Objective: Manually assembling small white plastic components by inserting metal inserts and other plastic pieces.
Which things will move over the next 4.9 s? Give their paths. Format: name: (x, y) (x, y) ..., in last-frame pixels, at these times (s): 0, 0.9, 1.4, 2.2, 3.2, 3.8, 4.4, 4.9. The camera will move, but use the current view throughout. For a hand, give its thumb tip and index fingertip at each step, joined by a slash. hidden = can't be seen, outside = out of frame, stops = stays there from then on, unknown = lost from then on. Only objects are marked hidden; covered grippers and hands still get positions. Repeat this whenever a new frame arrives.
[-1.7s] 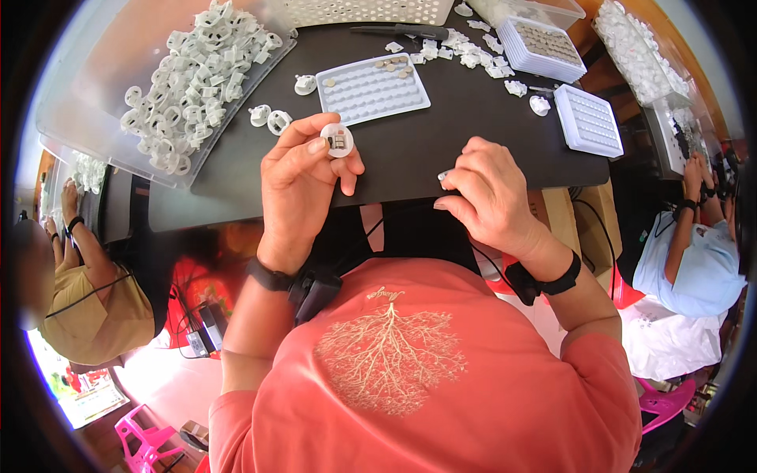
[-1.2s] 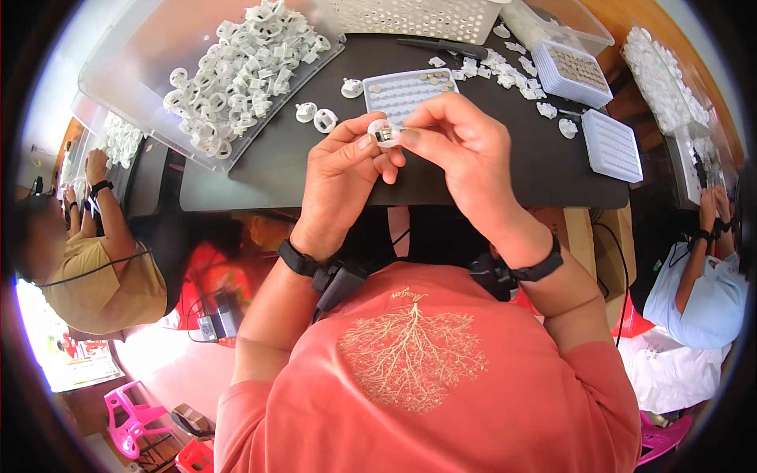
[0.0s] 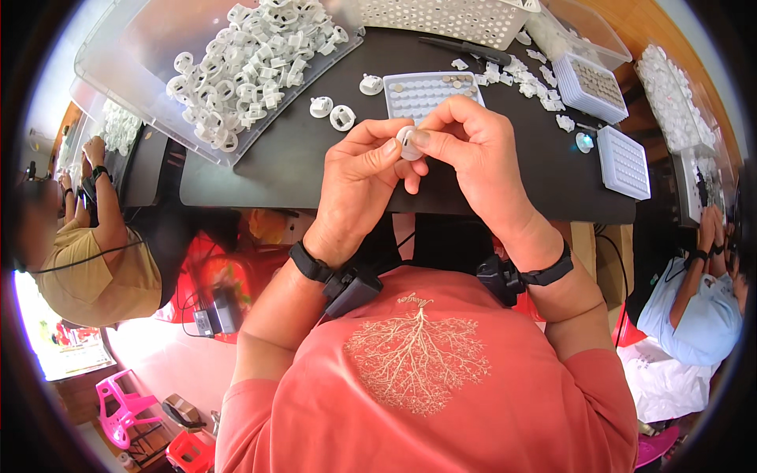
round white plastic housing: (371, 84) (371, 84) (371, 84) (371, 84) (371, 84) (349, 97) (443, 152) (450, 158)
left hand: (391, 140)/(407, 126) (389, 137)/(405, 126) (390, 139)/(404, 129) (388, 138)/(409, 129) (334, 126)/(346, 106) (332, 115)/(358, 105) (415, 139)/(424, 141) (421, 144)/(434, 146)
right hand: (422, 134)/(433, 143) (415, 133)/(432, 147) (417, 142)/(431, 152) (413, 143)/(427, 151) (379, 59)/(373, 46) (363, 92)/(361, 87) (458, 167)/(460, 140) (461, 164)/(455, 151)

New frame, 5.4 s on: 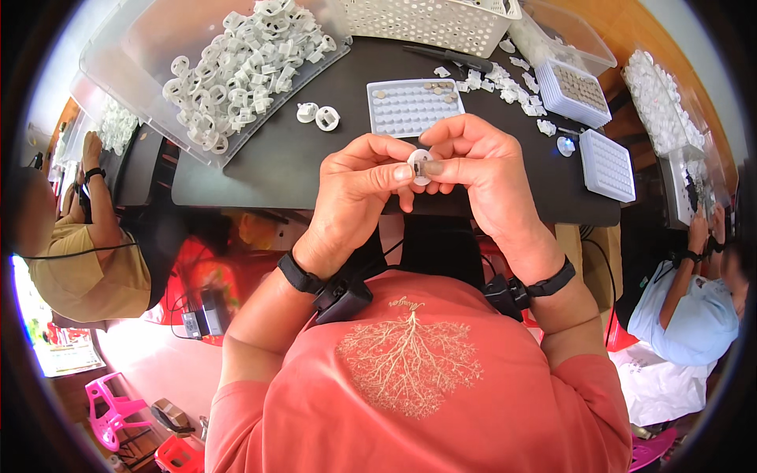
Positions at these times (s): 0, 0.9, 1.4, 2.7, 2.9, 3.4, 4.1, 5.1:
round white plastic housing: (421, 167) (373, 147) (375, 151) (390, 137) (394, 149) (393, 153) (393, 155) (398, 159)
small metal button cell: (380, 93) (380, 93) (385, 95) (368, 198) (406, 150) (396, 153) (395, 156) (400, 160)
left hand: (404, 162)/(412, 150) (352, 145)/(372, 141) (350, 144)/(377, 143) (367, 128)/(386, 126) (368, 138)/(387, 133) (372, 144)/(389, 139) (374, 146)/(389, 142) (378, 148)/(396, 143)
right hand: (432, 161)/(427, 145) (406, 99)/(403, 95) (392, 93)/(387, 92) (376, 202)/(375, 191) (414, 156)/(412, 151) (408, 152)/(406, 150) (405, 155)/(405, 154) (413, 158)/(410, 154)

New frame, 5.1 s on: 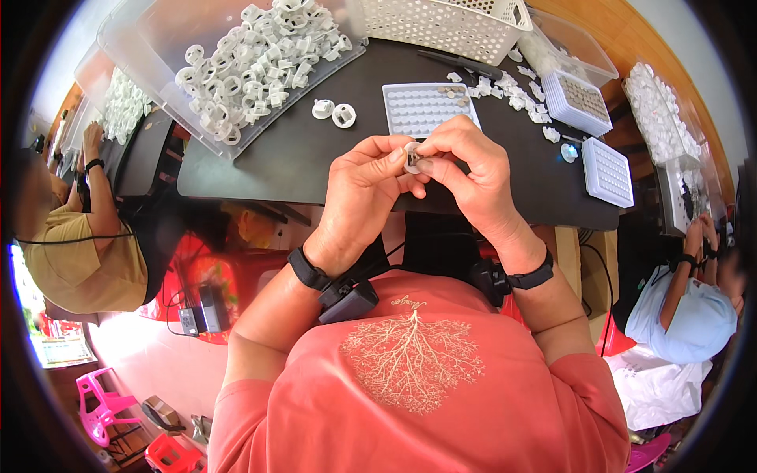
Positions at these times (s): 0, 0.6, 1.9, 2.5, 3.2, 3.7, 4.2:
small metal button cell: hidden hidden hidden (454, 95) (445, 106) (415, 151) (414, 152)
right hand: (428, 157)/(427, 153) (428, 155)/(432, 154) (470, 120)/(472, 117) (466, 103)/(461, 100) (457, 111)/(457, 107) (431, 155)/(428, 153) (425, 154)/(425, 152)

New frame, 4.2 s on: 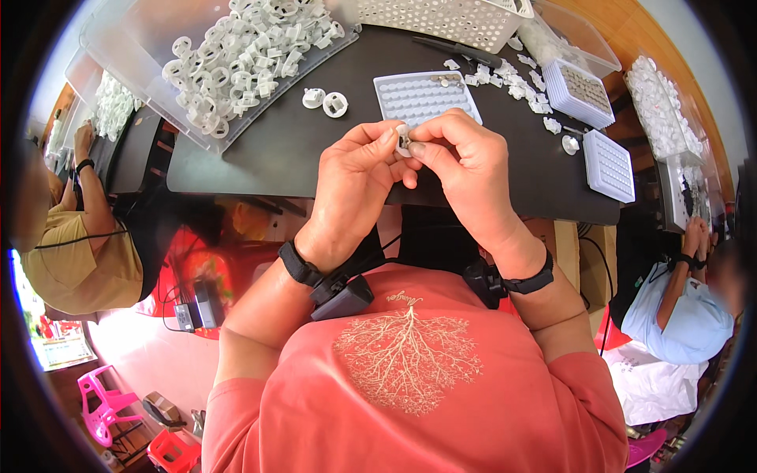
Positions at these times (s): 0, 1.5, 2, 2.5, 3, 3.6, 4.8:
round white plastic housing: (405, 141) (400, 130) (397, 129) (395, 128) (398, 131) stops
small metal button cell: (408, 142) (404, 129) (401, 127) hidden hidden hidden hidden
left hand: (385, 129)/(401, 128) (380, 119)/(395, 120) (376, 117)/(393, 120) (372, 117)/(389, 119) (377, 116)/(398, 122) (375, 117)/(397, 122) (380, 122)/(399, 127)
right hand: (420, 144)/(420, 143) (419, 129)/(416, 127) (416, 128)/(412, 126) (413, 123)/(410, 123) (402, 150)/(413, 128) (396, 151)/(412, 128) (413, 146)/(415, 134)

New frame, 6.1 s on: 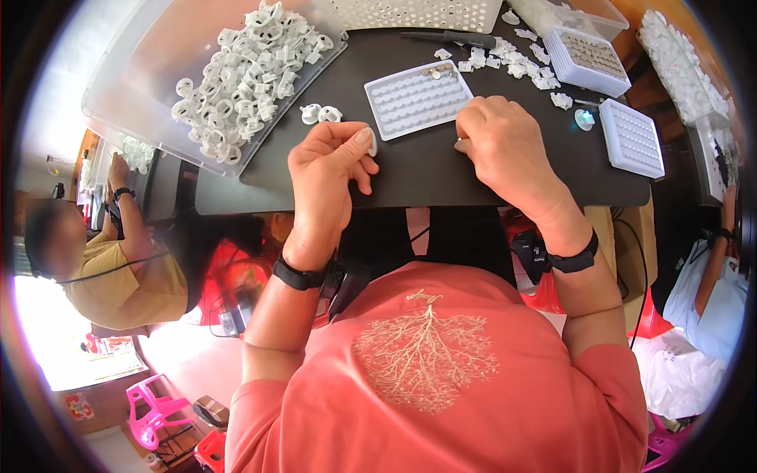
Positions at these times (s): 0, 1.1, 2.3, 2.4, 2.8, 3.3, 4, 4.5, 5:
round white plastic housing: (370, 142) (343, 143) (375, 114) (377, 119) (383, 136) (380, 145) (390, 150) (393, 149) (385, 150)
small metal button cell: hidden hidden (357, 188) (360, 193) (395, 138) (384, 146) stops
left hand: (361, 131)/(368, 131) (319, 140)/(338, 133) (341, 106)/(375, 104) (344, 109)/(376, 108) (352, 131)/(378, 118) (359, 142)/(379, 130) (365, 143)/(385, 133) (374, 144)/(392, 137) (364, 145)/(384, 136)
right hand: (463, 141)/(469, 136) (392, 141)/(392, 142) (365, 194)/(364, 187) (367, 195)/(367, 188) (400, 145)/(400, 139) (394, 147)/(395, 143) (396, 145)/(396, 144) (397, 144)/(402, 140) (465, 132)/(464, 131)

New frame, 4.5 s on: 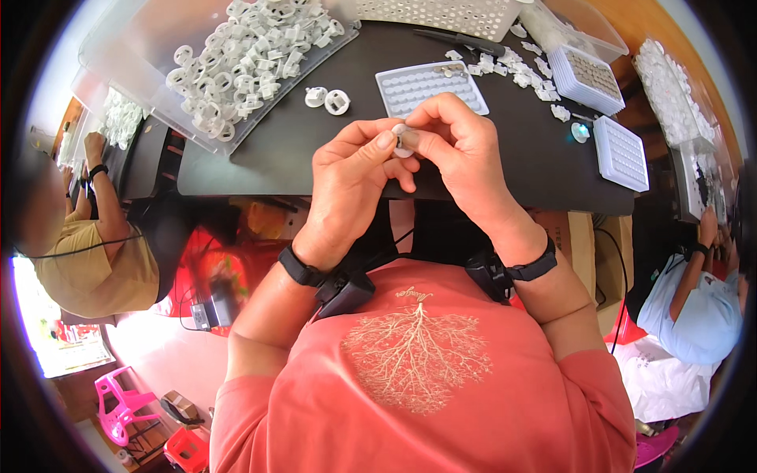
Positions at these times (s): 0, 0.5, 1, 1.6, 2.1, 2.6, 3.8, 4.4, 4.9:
small metal button cell: hidden (456, 130) (458, 146) (459, 184) (399, 131) (391, 137) (394, 134) hidden hidden
left hand: (386, 132)/(402, 127) (375, 132)/(394, 126) (372, 133)/(392, 125) (369, 132)/(391, 123) (373, 129)/(392, 123) (373, 127)/(393, 121) (371, 128)/(394, 116) (388, 144)/(398, 120) (402, 150)/(403, 122)
right hand: (409, 135)/(414, 131) (470, 131)/(470, 130) (466, 151)/(471, 147) (463, 190)/(468, 181) (410, 132)/(412, 130) (400, 137)/(404, 135) (400, 127)/(408, 126) (404, 130)/(410, 131) (407, 140)/(413, 140)

